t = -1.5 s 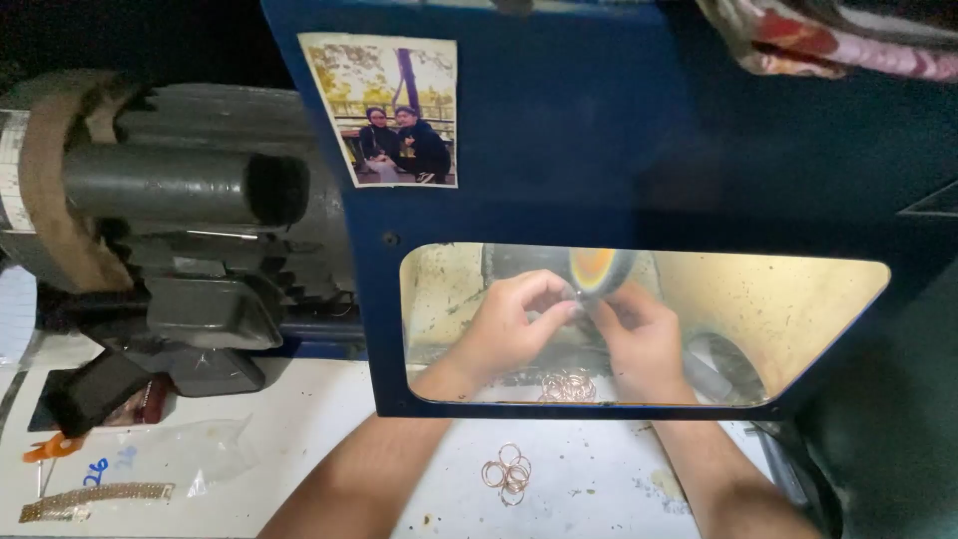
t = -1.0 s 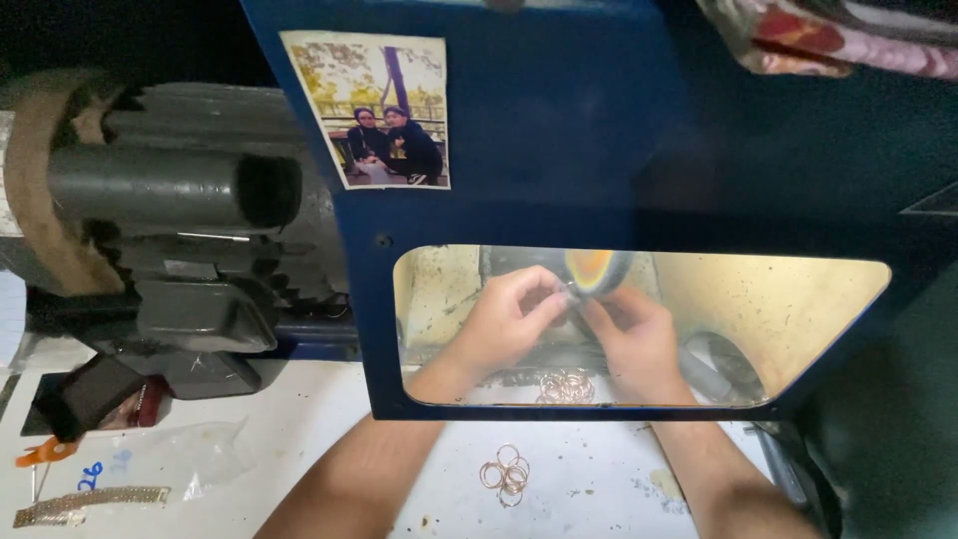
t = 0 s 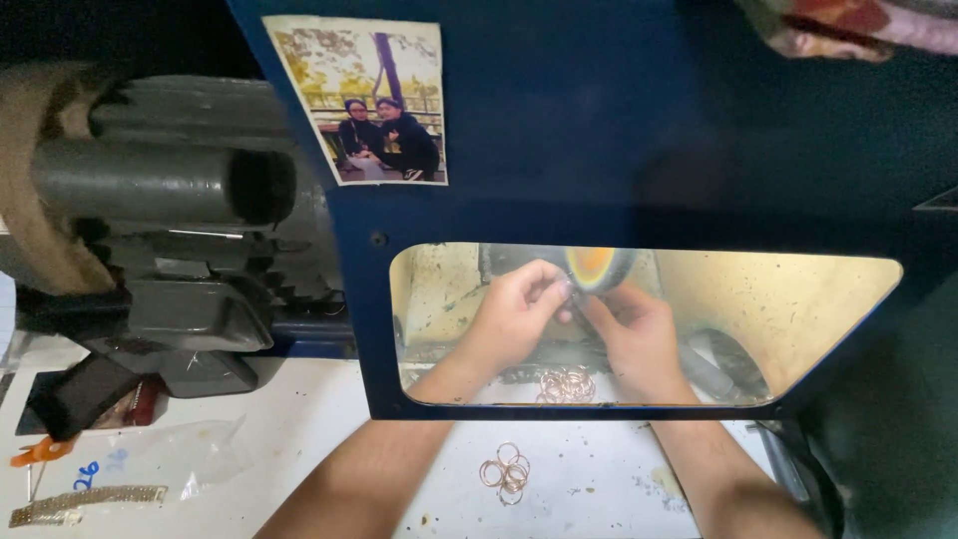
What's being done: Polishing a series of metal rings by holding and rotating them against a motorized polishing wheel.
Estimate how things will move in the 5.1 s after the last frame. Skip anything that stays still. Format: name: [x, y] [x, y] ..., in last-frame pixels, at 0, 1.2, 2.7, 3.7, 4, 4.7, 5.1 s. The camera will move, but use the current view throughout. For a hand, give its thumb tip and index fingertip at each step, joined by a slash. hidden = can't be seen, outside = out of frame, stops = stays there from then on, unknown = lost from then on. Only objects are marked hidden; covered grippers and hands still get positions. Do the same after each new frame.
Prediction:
thin rose-gold metal ring: [506, 454] [506, 454] [506, 454] [506, 454] [506, 454] [578, 319] [581, 299]
left hand: [563, 285]/[573, 289] [576, 293]/[577, 291] [572, 294]/[580, 296] [539, 274]/[545, 286] [538, 273]/[544, 282] [557, 290]/[558, 293] [576, 311]/[576, 306]
right hand: [576, 300]/[576, 284] [588, 303]/[586, 290] [580, 306]/[584, 296] [580, 364]/[569, 366] [538, 413]/[527, 403] [586, 324]/[582, 310] [591, 300]/[592, 276]

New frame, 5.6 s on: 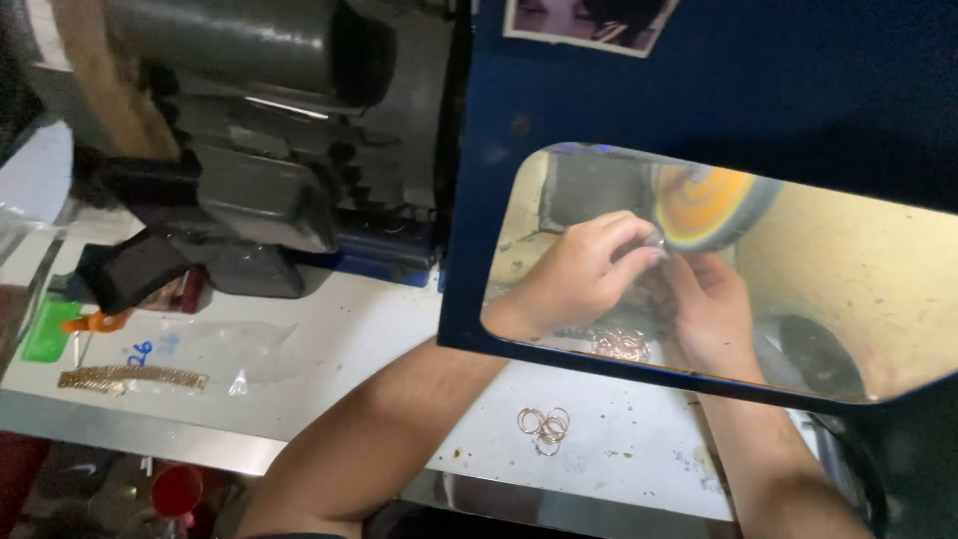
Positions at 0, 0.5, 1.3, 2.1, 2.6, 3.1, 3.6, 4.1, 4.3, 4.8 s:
thin rose-gold metal ring: [663, 247] [667, 250] [613, 208] [607, 209] [627, 231] [654, 249] stops
green polishing compound bar: hidden hidden [631, 259] [664, 265] [628, 280] [638, 284] [650, 290] stops
left hand: [658, 247]/[656, 243] [661, 251]/[658, 248] [613, 213]/[604, 205] [607, 216]/[599, 209] [619, 236]/[618, 226] [654, 251]/[658, 256] [649, 255]/[647, 259] [648, 263]/[649, 263] [654, 253]/[652, 259] [649, 260]/[645, 254]
right hand: [659, 251]/[651, 252] [666, 250]/[660, 250] [651, 276]/[654, 245] [630, 269]/[656, 236] [617, 292]/[628, 261] [650, 260]/[642, 253] [652, 271]/[660, 258] [657, 264]/[657, 262] [654, 262]/[649, 253] [662, 263]/[660, 248]

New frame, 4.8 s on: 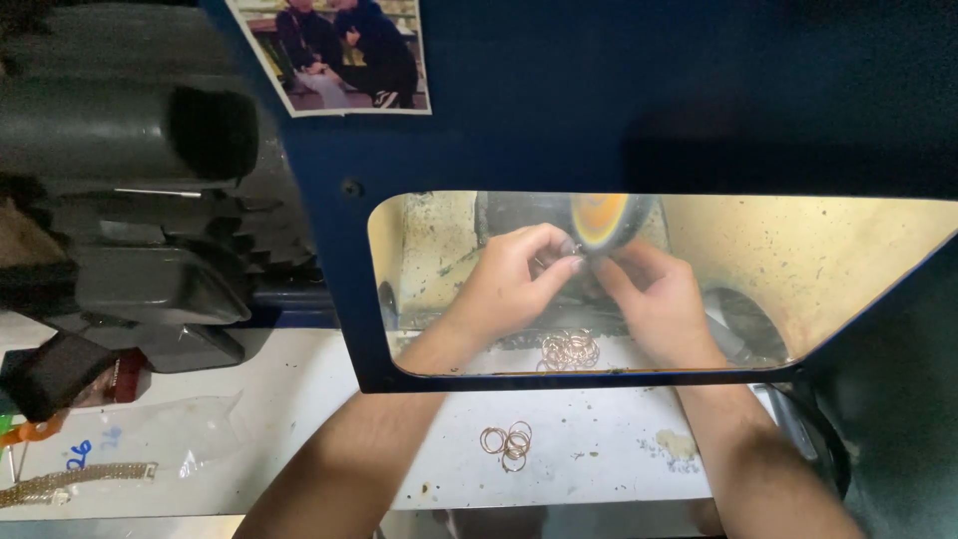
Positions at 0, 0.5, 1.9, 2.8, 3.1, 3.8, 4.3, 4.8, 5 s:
right hand: [593, 262]/[590, 246] [594, 265]/[597, 259] [585, 262]/[578, 250] [583, 265]/[588, 249] [587, 266]/[582, 251] [587, 261]/[581, 251] [587, 279]/[589, 270] [582, 271]/[592, 264] [580, 272]/[579, 252]

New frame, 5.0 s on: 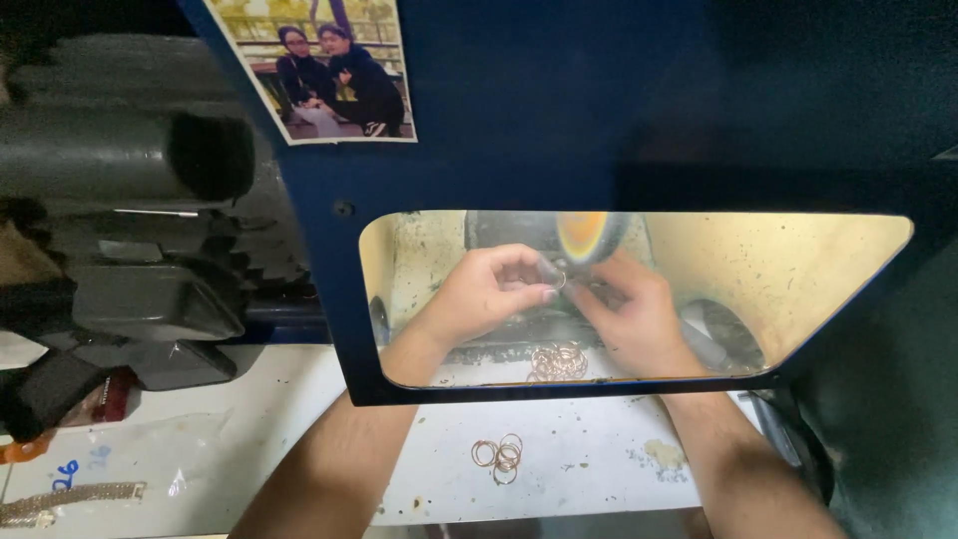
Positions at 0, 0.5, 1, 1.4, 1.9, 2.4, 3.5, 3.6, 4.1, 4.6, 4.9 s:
thin rose-gold metal ring: [557, 279] [564, 279] [568, 265] [572, 266] [570, 275] [566, 268] stops
left hand: [557, 290]/[556, 271] [558, 281]/[557, 271] [568, 264]/[567, 261] [569, 265]/[573, 268] [560, 285]/[560, 279] [562, 271]/[560, 267] [560, 269]/[562, 267] [560, 272]/[556, 265] [564, 269]/[568, 261] [570, 269]/[568, 264] [560, 276]/[559, 269]
right hand: [567, 286]/[566, 266] [576, 284]/[574, 264] [573, 269]/[561, 268] [575, 268]/[564, 259] [576, 285]/[578, 272] [571, 269]/[569, 262] [570, 272]/[568, 260] [568, 271]/[567, 261] [573, 270]/[568, 261] [571, 284]/[564, 269] [567, 280]/[571, 262]

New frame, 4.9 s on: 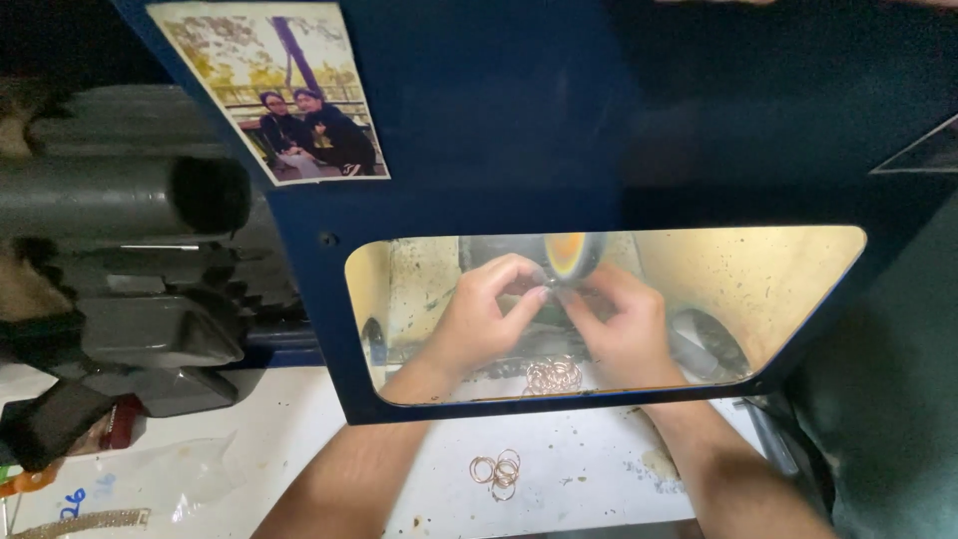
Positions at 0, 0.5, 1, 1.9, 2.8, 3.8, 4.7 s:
thin rose-gold metal ring: [551, 284] [552, 274] [560, 282] [554, 279] [557, 299] [558, 281] [560, 302]
right hand: [557, 293]/[560, 275] [558, 278]/[550, 270] [568, 276]/[561, 270] [564, 281]/[555, 269] [553, 310]/[566, 301] [559, 288]/[562, 282] [552, 324]/[564, 307]

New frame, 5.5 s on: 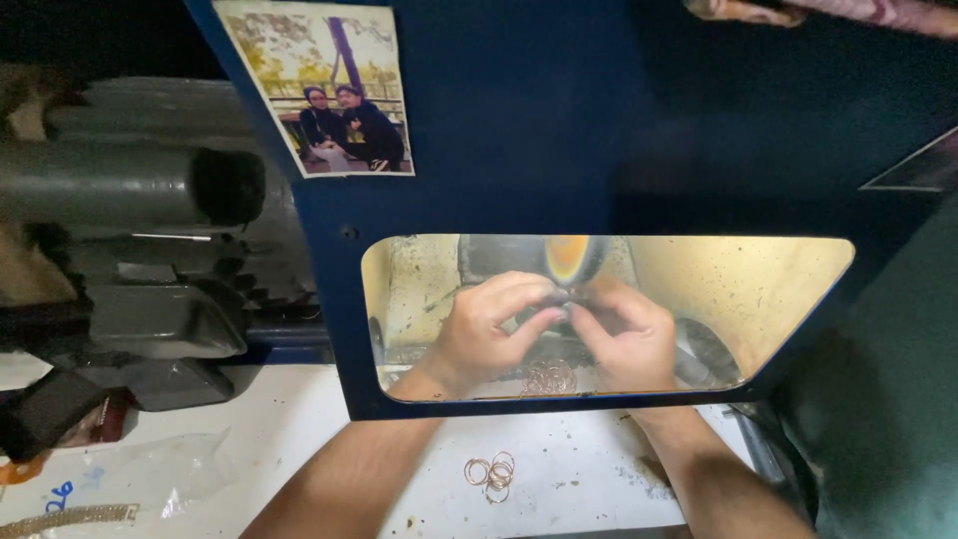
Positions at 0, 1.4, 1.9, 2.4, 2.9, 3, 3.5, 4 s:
left hand: [571, 308]/[568, 297] [563, 302]/[556, 292] [571, 302]/[564, 291] [572, 304]/[565, 291] [555, 304]/[556, 298] [552, 296]/[557, 295] [564, 300]/[556, 290] [560, 295]/[560, 294]
right hand: [555, 303]/[570, 298] [557, 298]/[566, 290] [565, 295]/[573, 283] [573, 295]/[578, 288] [561, 323]/[563, 314] [555, 325]/[565, 302] [564, 301]/[577, 296] [557, 298]/[568, 283]

